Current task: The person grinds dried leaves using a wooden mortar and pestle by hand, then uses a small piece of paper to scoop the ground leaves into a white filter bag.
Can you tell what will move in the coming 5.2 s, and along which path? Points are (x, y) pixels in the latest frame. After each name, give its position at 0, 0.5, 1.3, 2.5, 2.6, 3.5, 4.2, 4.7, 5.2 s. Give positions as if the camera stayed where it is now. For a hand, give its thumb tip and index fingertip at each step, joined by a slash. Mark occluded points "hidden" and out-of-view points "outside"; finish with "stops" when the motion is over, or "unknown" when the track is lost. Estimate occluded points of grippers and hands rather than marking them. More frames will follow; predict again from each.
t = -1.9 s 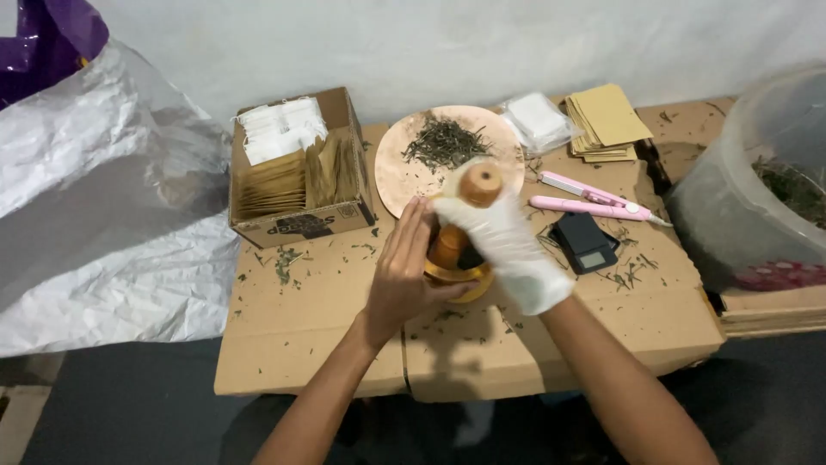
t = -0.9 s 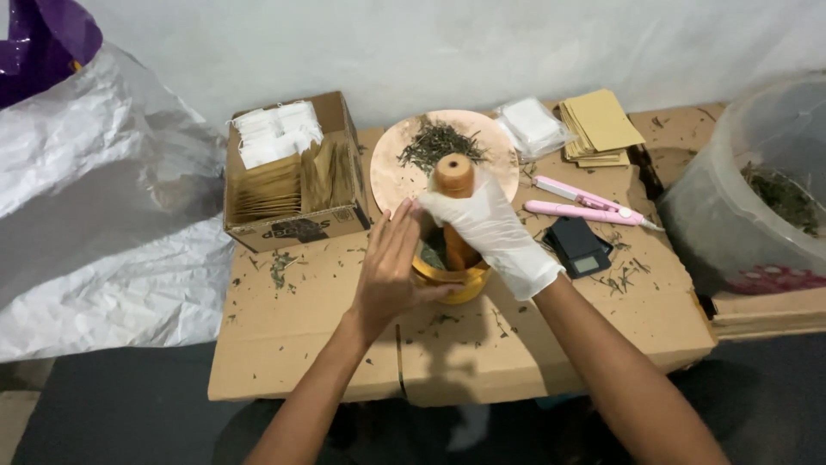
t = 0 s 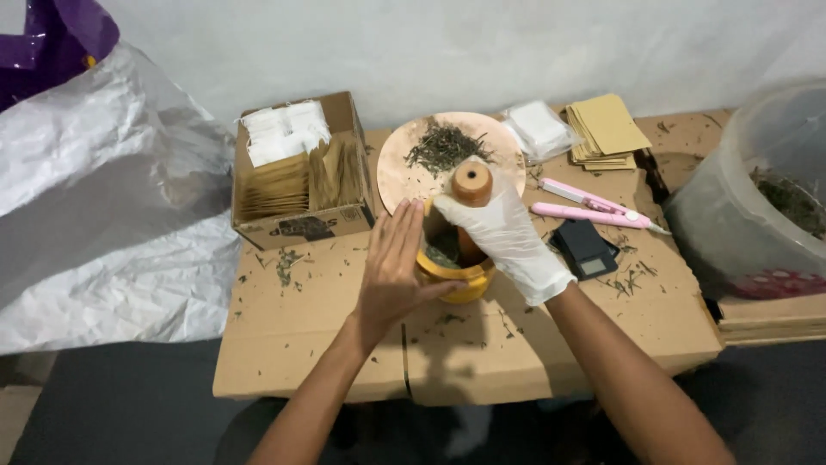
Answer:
wooden pestle: (471, 217) (469, 218) (460, 210) (479, 212) (485, 208) (472, 207) (455, 227) (446, 217) (467, 215)
right hand: (430, 209)/(451, 180) (438, 209)/(460, 181) (422, 198)/(457, 159) (439, 193)/(456, 166) (447, 184)/(471, 155) (434, 187)/(460, 158) (422, 204)/(442, 184) (412, 204)/(426, 189) (431, 197)/(446, 181)

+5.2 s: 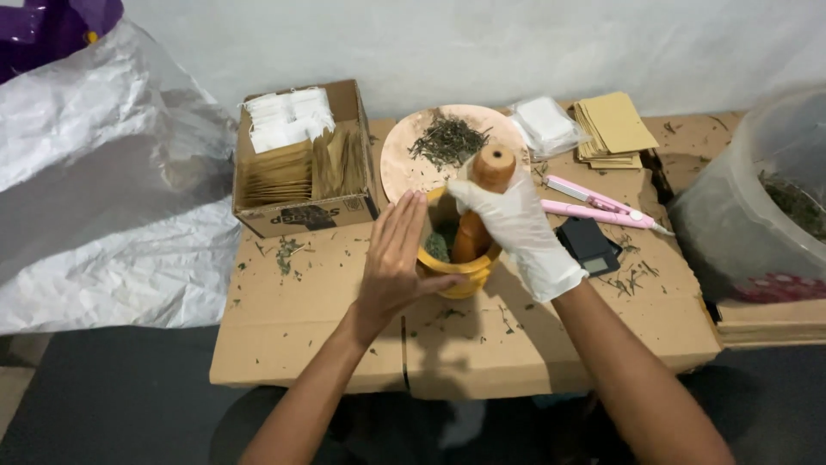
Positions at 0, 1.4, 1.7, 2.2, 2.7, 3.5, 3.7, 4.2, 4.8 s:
wooden pestle: (480, 207) (447, 214) (476, 199) (471, 222) (466, 219) (474, 200) (469, 182) (468, 206) (473, 207)
right hand: (444, 187)/(459, 172) (406, 209)/(419, 201) (438, 181)/(449, 182) (447, 224)/(451, 202) (434, 213)/(437, 198) (430, 152)/(449, 183) (416, 119)/(439, 135) (424, 172)/(446, 185) (425, 169)/(448, 180)

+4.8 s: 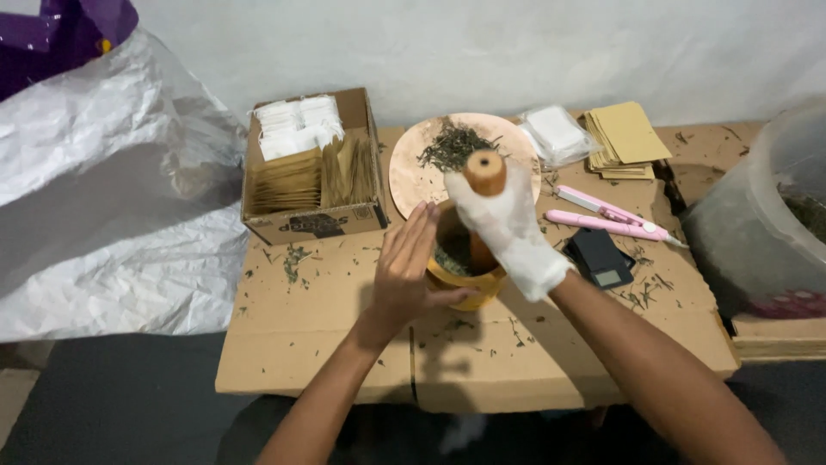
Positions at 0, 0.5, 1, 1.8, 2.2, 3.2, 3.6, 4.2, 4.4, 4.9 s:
wooden pestle: (484, 213) (469, 219) (485, 212) (479, 212) (479, 212) (456, 217) (472, 212) (449, 216) (412, 160) (368, 240)
left hand: (483, 287)/(441, 210) (484, 284)/(441, 208) (482, 283)/(440, 210) (480, 284)/(438, 210) (480, 285)/(435, 209) (479, 281)/(437, 216) (481, 279)/(437, 211) (476, 249)/(452, 219) (452, 222)/(409, 184) (381, 272)/(357, 261)
right hand: (436, 174)/(459, 186) (437, 184)/(443, 197) (464, 161)/(474, 180) (437, 165)/(453, 181) (435, 182)/(456, 196) (409, 192)/(428, 184) (432, 173)/(450, 195) (398, 190)/(425, 182) (443, 232)/(462, 148) (469, 301)/(490, 262)

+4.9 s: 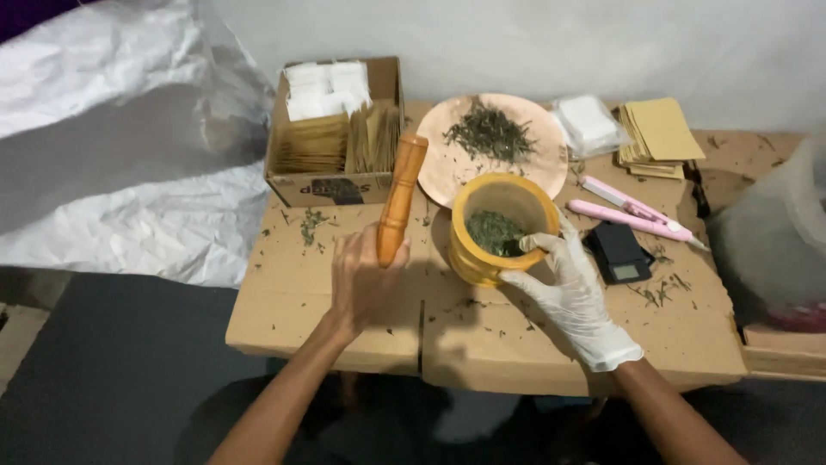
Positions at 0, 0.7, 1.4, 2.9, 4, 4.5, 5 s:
wooden pestle: (399, 207) (395, 228) (408, 205) (412, 168) stops
yellow wooden mortar: (501, 230) (523, 239) (521, 244) (523, 237) (577, 253) (575, 256) (581, 264)
pale pink plate with dried leaves: (492, 155) (492, 155) (492, 155) (492, 155) (504, 187) (504, 185) (512, 186)
left hand: (408, 239)/(385, 227) (392, 265)/(371, 248) (412, 236)/(399, 234) (434, 198)/(436, 178) (454, 233)/(453, 233) (470, 270)/(500, 239) (536, 303)/(538, 232)
right hand: (495, 276)/(521, 240) (519, 283)/(545, 252) (554, 244)/(557, 225) (534, 280)/(541, 210) (575, 300)/(602, 264) (593, 331)/(597, 227) (562, 326)/(585, 250)

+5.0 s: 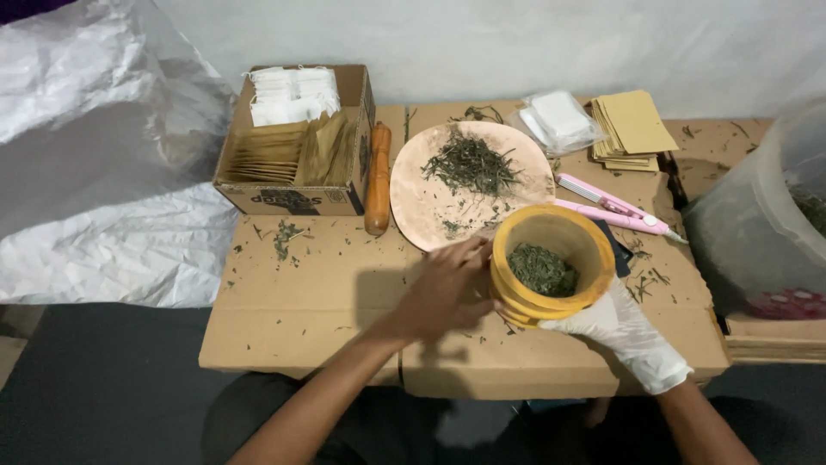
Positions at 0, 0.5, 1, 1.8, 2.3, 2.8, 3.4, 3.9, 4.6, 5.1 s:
yellow wooden mortar: (549, 265) (590, 255) (591, 235) (505, 263) (335, 272) (331, 252) stops
pale pink plate with dried leaves: (472, 190) (465, 188) (466, 212) (462, 225) stops
small clear plastic spoon: hidden hidden hidden hidden hidden hidden (531, 213) (508, 241) (500, 225) (525, 231)
left hand: (505, 308)/(501, 236) (429, 257)/(446, 242) (452, 289)/(460, 271) (453, 325)/(453, 237) (368, 317)/(300, 248) (359, 305)/(250, 257) (447, 280)/(456, 267) (441, 271)/(448, 264) (443, 273)/(447, 273) (443, 274)/(447, 273)
right hand: (534, 330)/(552, 250) (582, 316)/(607, 231) (582, 299)/(603, 223) (512, 324)/(526, 243) (369, 316)/(350, 254) (503, 250)/(503, 236) (539, 229)/(540, 218) (508, 259)/(511, 244) (524, 248)/(524, 231) (555, 256)/(556, 239)

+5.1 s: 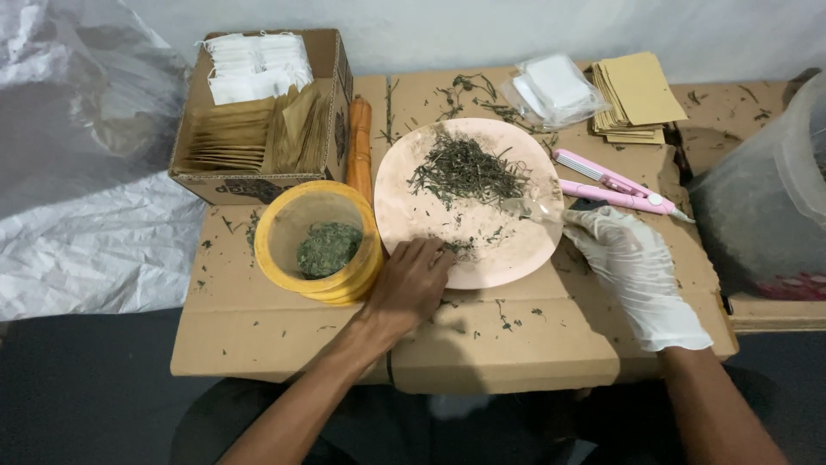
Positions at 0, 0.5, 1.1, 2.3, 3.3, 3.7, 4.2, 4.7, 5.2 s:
small clear plastic spoon: (534, 212) (527, 222) (478, 212) (490, 220) (485, 259) (473, 223) (493, 264) (492, 243) (465, 199)
left hand: (445, 261)/(449, 259) (440, 258)/(449, 258) (438, 265)/(443, 260) (424, 263)/(426, 246) (426, 268)/(427, 252) (426, 266)/(432, 240) (421, 268)/(433, 234) stops
right hand: (568, 240)/(568, 220) (543, 244)/(541, 226) (497, 232)/(492, 214) (506, 250)/(511, 229) (484, 274)/(483, 258) (491, 242)/(485, 232) (504, 281)/(487, 272) (486, 259)/(495, 243) (482, 233)/(482, 212)

